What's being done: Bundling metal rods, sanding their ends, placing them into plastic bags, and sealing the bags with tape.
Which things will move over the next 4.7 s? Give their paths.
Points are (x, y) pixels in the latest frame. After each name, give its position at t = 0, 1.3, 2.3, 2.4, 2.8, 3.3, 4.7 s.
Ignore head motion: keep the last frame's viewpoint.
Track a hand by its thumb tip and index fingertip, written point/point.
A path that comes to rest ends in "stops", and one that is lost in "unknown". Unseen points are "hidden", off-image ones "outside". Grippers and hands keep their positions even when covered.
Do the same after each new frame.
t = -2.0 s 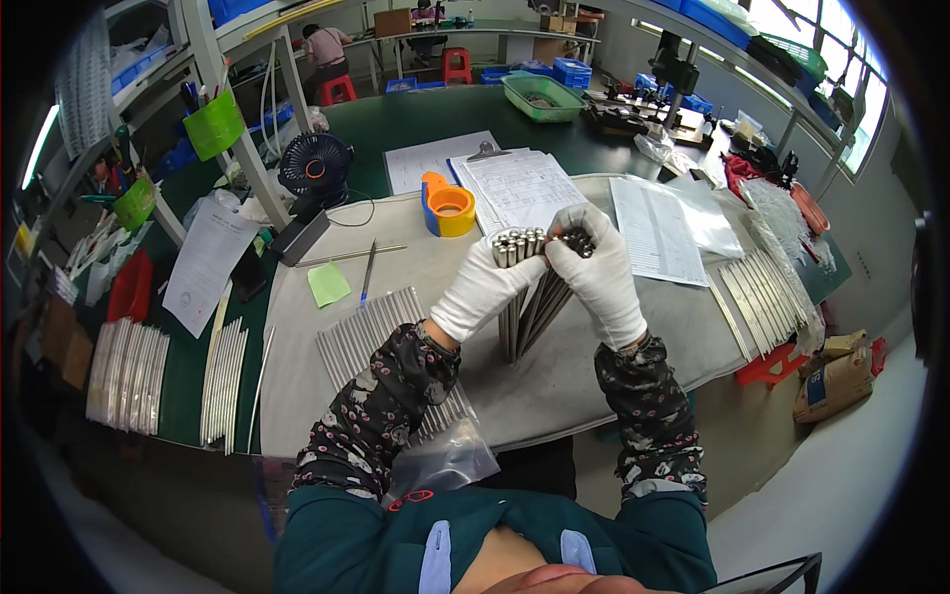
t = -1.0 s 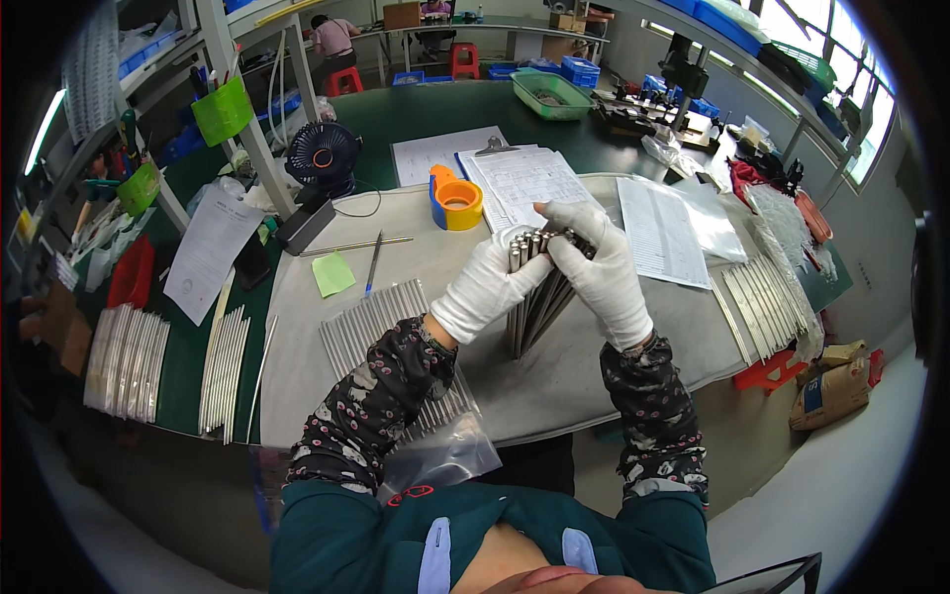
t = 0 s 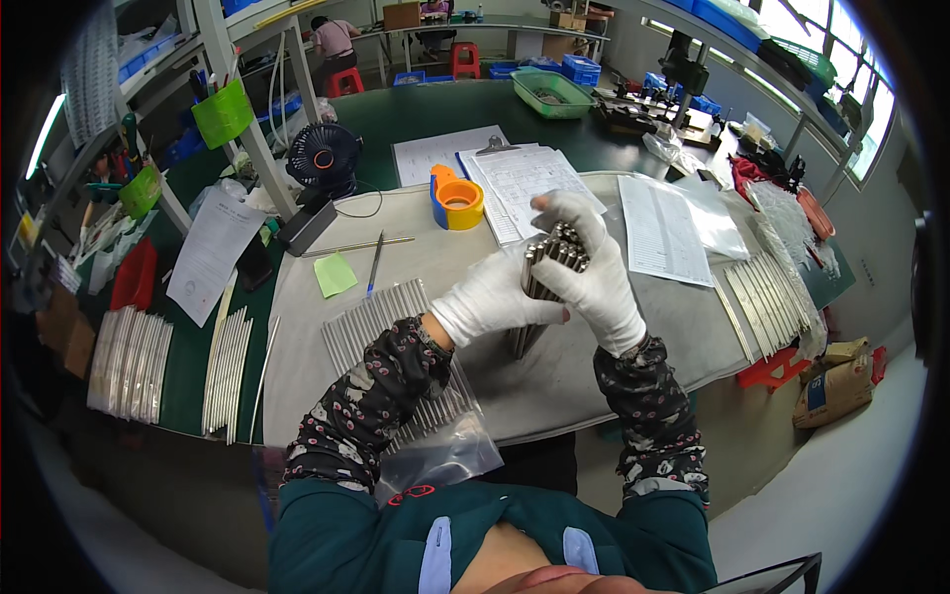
bundle of metal rods: (540, 288) (550, 436) (458, 456) (424, 420) (393, 343) hidden hidden
clear plastic bag of metal rods: (408, 373) (398, 391) (391, 396) (383, 394) (375, 375) (379, 370) (494, 399)
left hand: (566, 305)/(563, 261) (492, 489)/(502, 405) (451, 458)/(433, 461) (452, 458)/(436, 459) (445, 432)/(433, 436) (410, 448)/(402, 450) (503, 499)/(485, 500)
right hand: (533, 271)/(557, 196) (551, 518)/(537, 489) (493, 520)/(474, 503) (460, 492)/(446, 480) (387, 383)/(379, 358) (417, 370)/(421, 323) (513, 447)/(511, 396)

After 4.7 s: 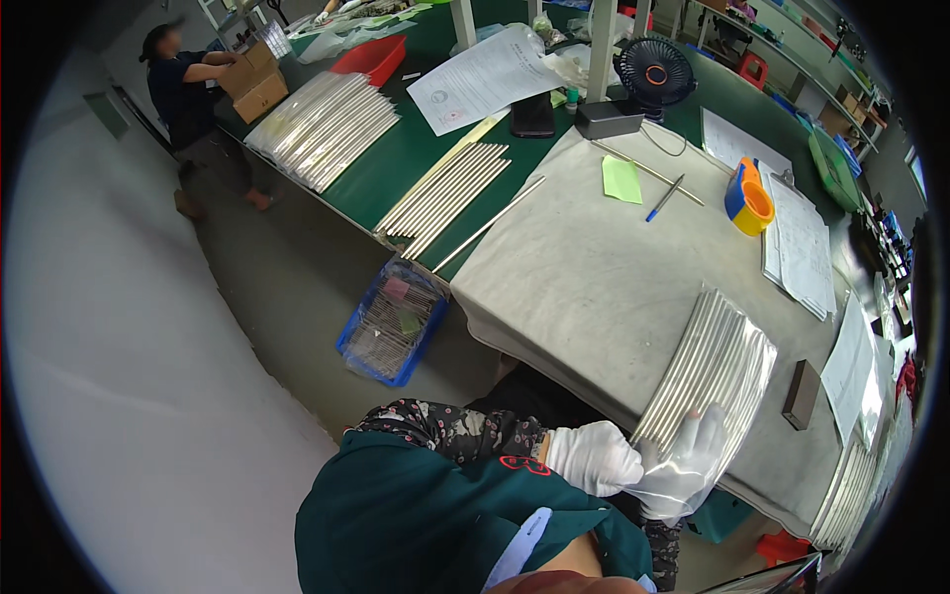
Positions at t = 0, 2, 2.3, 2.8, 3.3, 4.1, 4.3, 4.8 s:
clear plastic bag of metal rods: (704, 398) (708, 399) (711, 388) (716, 406) (713, 409) (719, 397) (712, 388) (719, 379)
left hand: (623, 486)/(612, 476) (670, 443)/(706, 401) (671, 432)/(710, 391) (675, 434)/(714, 395) (658, 427)/(712, 391) (653, 450)/(699, 393) stops
right hand: (655, 446)/(702, 403) (678, 450)/(698, 423) (691, 441)/(720, 411) (694, 479)/(721, 461) (685, 435)/(725, 411) (662, 444)/(700, 414) (667, 455)/(672, 436) (713, 416)/(715, 405)

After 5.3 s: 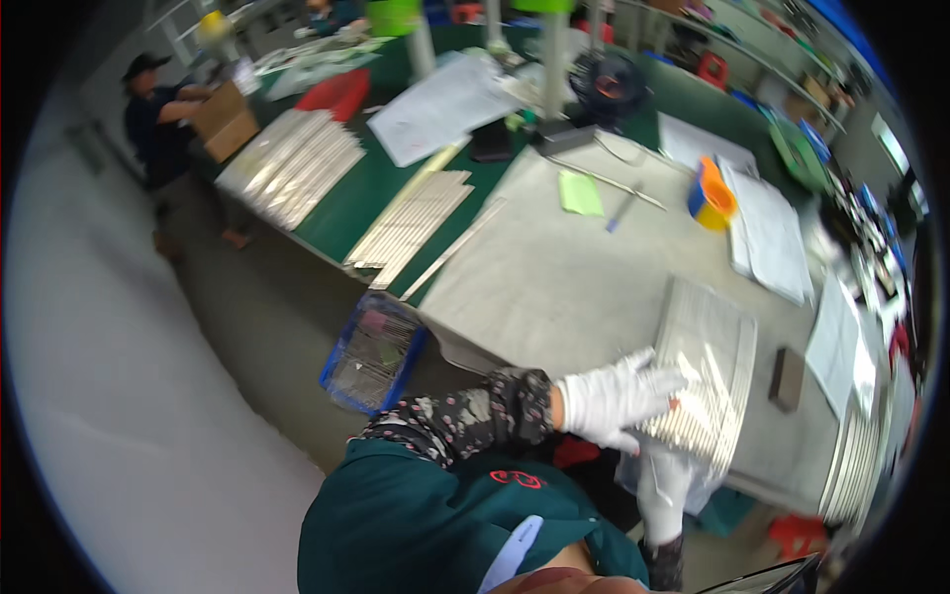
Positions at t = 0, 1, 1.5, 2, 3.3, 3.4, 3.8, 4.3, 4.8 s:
clear plastic bag of metal rods: (696, 383) (683, 393) (685, 395) (689, 399) (685, 397) (680, 393) (681, 385) (673, 388) (681, 389)
left hand: (631, 452)/(672, 401) (615, 448)/(671, 401) (621, 449)/(669, 401) (648, 432)/(674, 380) (645, 425)/(666, 376) (646, 423)/(667, 373) (615, 474)/(642, 442) (607, 421)/(612, 438) (577, 468)/(570, 485)
right hand: (644, 461)/(643, 458) (667, 478)/(717, 461) (663, 457)/(695, 427) (678, 424)/(691, 387) (626, 447)/(670, 391) (623, 439)/(668, 388) (648, 514)/(659, 505) (704, 470)/(687, 473) (701, 491)/(685, 505)

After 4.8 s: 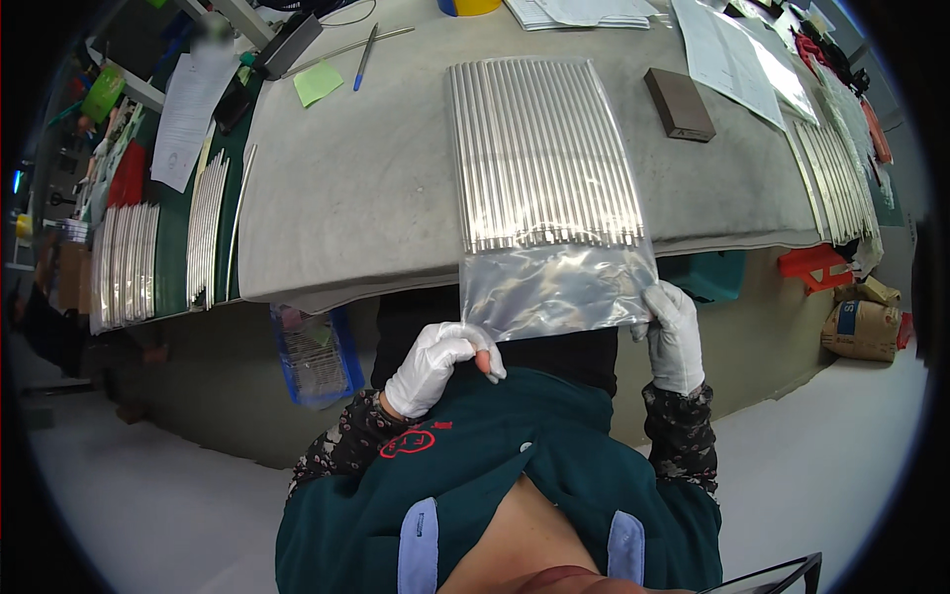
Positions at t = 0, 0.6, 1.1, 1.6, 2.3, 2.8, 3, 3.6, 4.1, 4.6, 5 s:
clear plastic bag of metal rods: (549, 187) (540, 185) (542, 237) (552, 234) (543, 231) (541, 198) (550, 200) (551, 196) (544, 189) (532, 197) (532, 197)
orange and blue tape dispenser: (469, 4) (469, 4) (469, 4) (469, 4) (469, 4) (469, 4) (469, 4) outside outside (544, 134) (597, 184)
left hand: (468, 346)/(481, 366) (487, 271)/(501, 307) (478, 366)/(486, 405) (473, 378)/(469, 420) (479, 310)/(507, 333) (467, 305)/(472, 338) (442, 361)/(436, 381) (520, 256)/(538, 180) (514, 222)/(509, 135) (502, 162)/(481, 97) (501, 192)/(496, 163)
right hand: (650, 287)/(642, 312) (618, 250)/(614, 287) (566, 357)/(552, 343) (503, 336)/(476, 333) (620, 279)/(596, 301) (619, 292)/(615, 320) (655, 324)/(659, 347) (475, 13)/outside (524, 14)/(524, 3) (632, 212)/(613, 83) (595, 244)/(614, 144)

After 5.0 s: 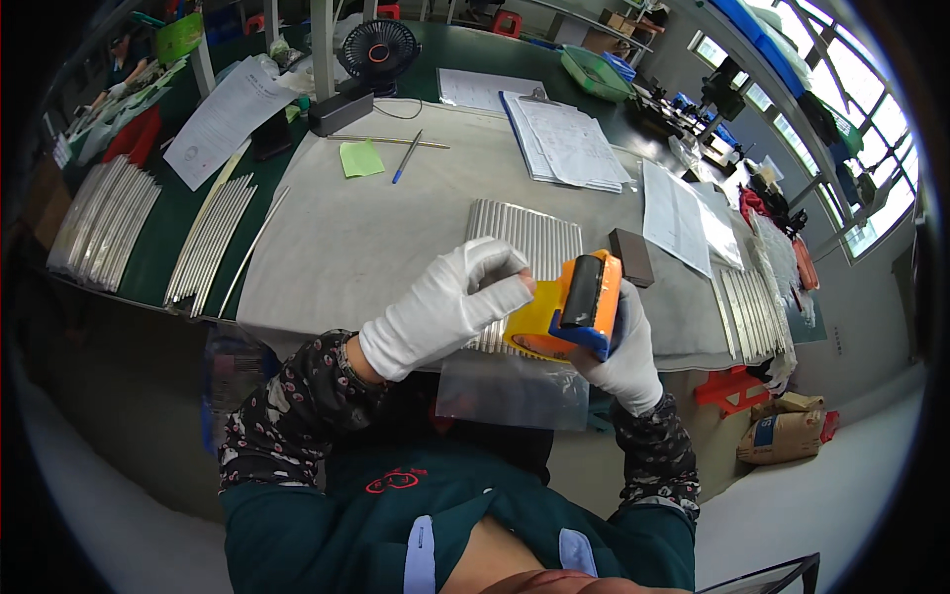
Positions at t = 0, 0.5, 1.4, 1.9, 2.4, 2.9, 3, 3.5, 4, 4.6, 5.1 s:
orange and blue tape dispenser: (570, 309) (572, 333) (569, 201) (488, 147) (510, 181) stops
strip of clear tape: hidden hidden (481, 210) (442, 223) (465, 270) (484, 308) (461, 326) (501, 449) (491, 422) (492, 420) (498, 428)
left hand: (531, 299)/(523, 280) (529, 288)/(527, 304) (403, 239)/(402, 245) (423, 171)/(443, 146) (510, 196)/(537, 138) (434, 195)/(447, 127) (394, 226)/(408, 155) (358, 428)/(419, 440) (343, 403)/(400, 411) (342, 385)/(402, 400) (367, 422)/(363, 370)
right hand: (566, 349)/(591, 283) (576, 362)/(612, 291) (573, 234)/(578, 189) (497, 170)/(495, 134) (553, 177)/(405, 241) (578, 366)/(513, 406) (587, 409)/(550, 425) (596, 466)/(606, 464) (584, 431)/(597, 433) (605, 431)/(614, 436) (604, 455)/(633, 423)

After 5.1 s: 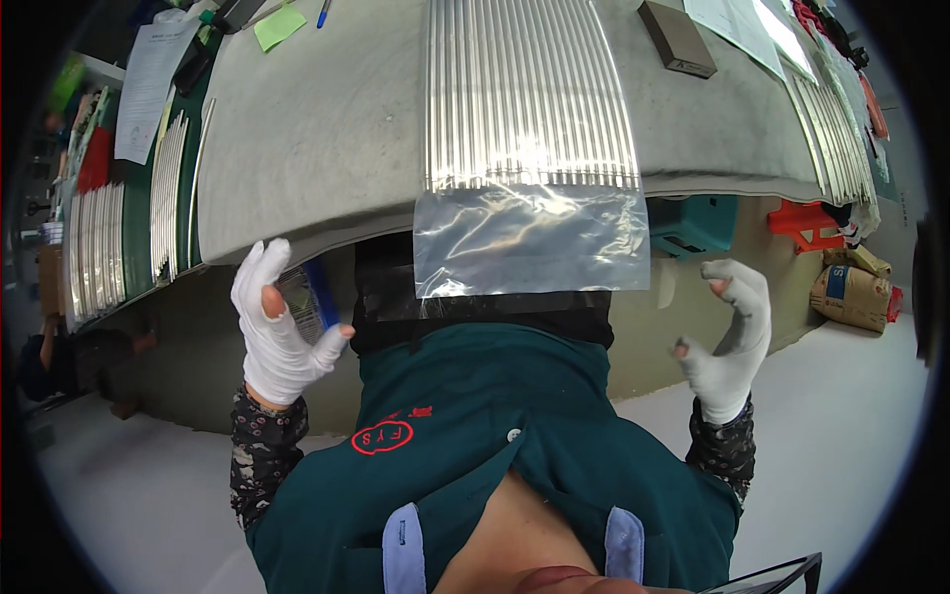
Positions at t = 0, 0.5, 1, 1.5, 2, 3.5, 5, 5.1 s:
clear plastic bag of metal rods: (527, 128) (525, 129) (524, 161) (529, 135) (528, 146) (529, 130) (539, 173) (537, 174)
strip of clear tape: (522, 294) (531, 297) (526, 344) (535, 236) (529, 198) (522, 177) (543, 229) (541, 229)
left hand: (354, 323)/(289, 283) (421, 270)/(430, 268) (411, 316)/(420, 322) (382, 230)/(359, 219) (387, 197)/(371, 192) (455, 214)/(480, 200) (451, 247)/(484, 246) (446, 242)/(481, 243)
right hand: (671, 330)/(711, 285) (639, 265)/(641, 262) (645, 301)/(644, 282) (686, 250)/(705, 242) (653, 198)/(673, 203) (611, 217)/(594, 208) (621, 224)/(594, 220) (632, 207)/(599, 206)

